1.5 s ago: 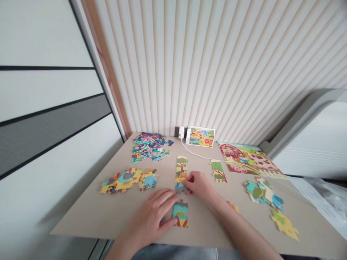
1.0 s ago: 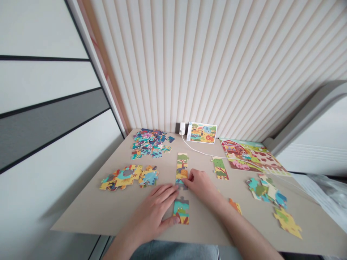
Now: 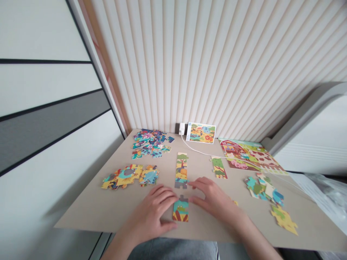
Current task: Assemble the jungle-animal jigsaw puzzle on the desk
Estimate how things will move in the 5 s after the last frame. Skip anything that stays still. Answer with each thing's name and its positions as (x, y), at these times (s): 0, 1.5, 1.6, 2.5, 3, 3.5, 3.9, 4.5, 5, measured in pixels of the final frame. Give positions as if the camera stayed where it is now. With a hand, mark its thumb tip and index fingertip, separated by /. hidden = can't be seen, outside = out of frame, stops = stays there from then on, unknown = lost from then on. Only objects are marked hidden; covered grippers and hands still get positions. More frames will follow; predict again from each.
crocodile puzzle section: (181, 209) (181, 197) stops
teal and green foliage puzzle piece: (253, 186) (253, 186) (253, 186) (253, 186) (253, 186) (253, 186) (254, 185) (253, 186) (244, 183)
left hand: (174, 228)/(181, 201) (172, 208)/(179, 190) stops
right hand: (190, 199)/(187, 185) (193, 208)/(185, 201) (203, 208)/(195, 202) (248, 214)/(245, 211) (247, 218)/(244, 212) (248, 216)/(244, 211) (253, 189)/(257, 180) (253, 187)/(254, 178) (248, 186)/(249, 178)

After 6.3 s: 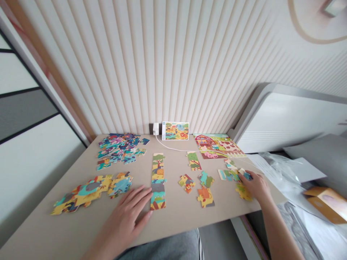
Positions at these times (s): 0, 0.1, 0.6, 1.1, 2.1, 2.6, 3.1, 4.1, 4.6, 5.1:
sky and treetop edge puzzle piece: (226, 175) (226, 175) (226, 175) (226, 175) (219, 171) (203, 175) (203, 175) (213, 174) (187, 162) (168, 157)
right hand: (240, 174)/(246, 172) (241, 174)/(246, 171) (238, 180)/(239, 176) (232, 177)/(235, 170) (219, 176)/(223, 166) (207, 182)/(206, 168) (208, 181)/(206, 168) (219, 175)/(220, 167) (188, 163)/(189, 164) (170, 157)/(170, 159)

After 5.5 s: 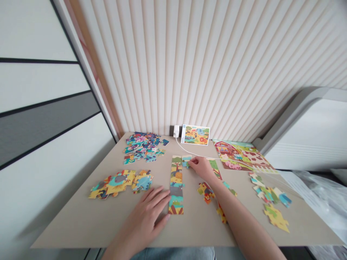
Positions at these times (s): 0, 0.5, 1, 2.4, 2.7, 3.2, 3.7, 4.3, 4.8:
sky and treetop edge puzzle piece: (187, 162) (192, 158) (229, 163) (241, 185) stops
turquoise and cream edge puzzle piece: hidden hidden hidden (260, 191) (260, 191) (260, 191) (255, 191) (247, 192) (240, 194)
right hand: (190, 162)/(190, 164) (196, 159)/(193, 156) (233, 168)/(232, 163) (272, 198)/(278, 193) (269, 199)/(274, 193) (268, 197)/(266, 187) unknown

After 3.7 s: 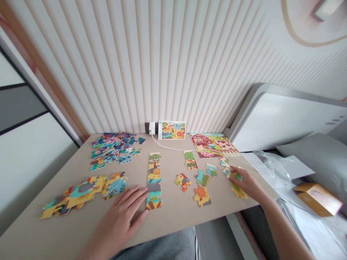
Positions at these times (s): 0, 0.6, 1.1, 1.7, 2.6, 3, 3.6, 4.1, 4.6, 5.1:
turquoise and cream edge puzzle piece: (224, 173) (218, 174) (213, 178) (213, 178) (221, 172) stops

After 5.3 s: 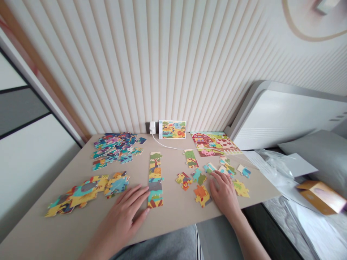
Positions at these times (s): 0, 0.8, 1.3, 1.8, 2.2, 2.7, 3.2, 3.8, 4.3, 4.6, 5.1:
sky and treetop edge puzzle piece: (210, 169) (209, 172) (209, 172) (209, 172) (210, 173) (210, 173) (210, 173) (212, 173) (212, 171) (194, 156) (181, 154)
right hand: (212, 181)/(210, 173) (210, 180)/(213, 179) (209, 178)/(213, 171) (213, 180)/(214, 167) (215, 180)/(211, 168) (215, 179)/(212, 169) (215, 178)/(212, 169) (215, 178)/(216, 168) (215, 175)/(214, 166) (200, 158)/(196, 152) (187, 154)/(183, 150)

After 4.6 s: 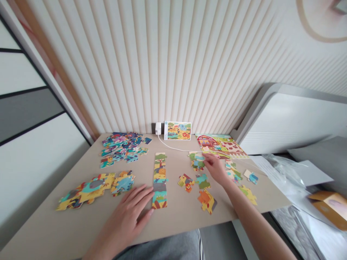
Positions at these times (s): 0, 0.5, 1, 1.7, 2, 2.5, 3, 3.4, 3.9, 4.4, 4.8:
sky and treetop edge puzzle piece: (199, 158) (186, 156) stops
right hand: (205, 161)/(201, 155) (192, 156)/(187, 152) (189, 159)/(185, 157) (189, 158)/(186, 154) (188, 160)/(186, 151) (190, 160)/(186, 150) (189, 159)/(186, 154) (192, 157)/(188, 154) (223, 156)/(222, 153) (232, 178)/(234, 176) (226, 179)/(227, 181)

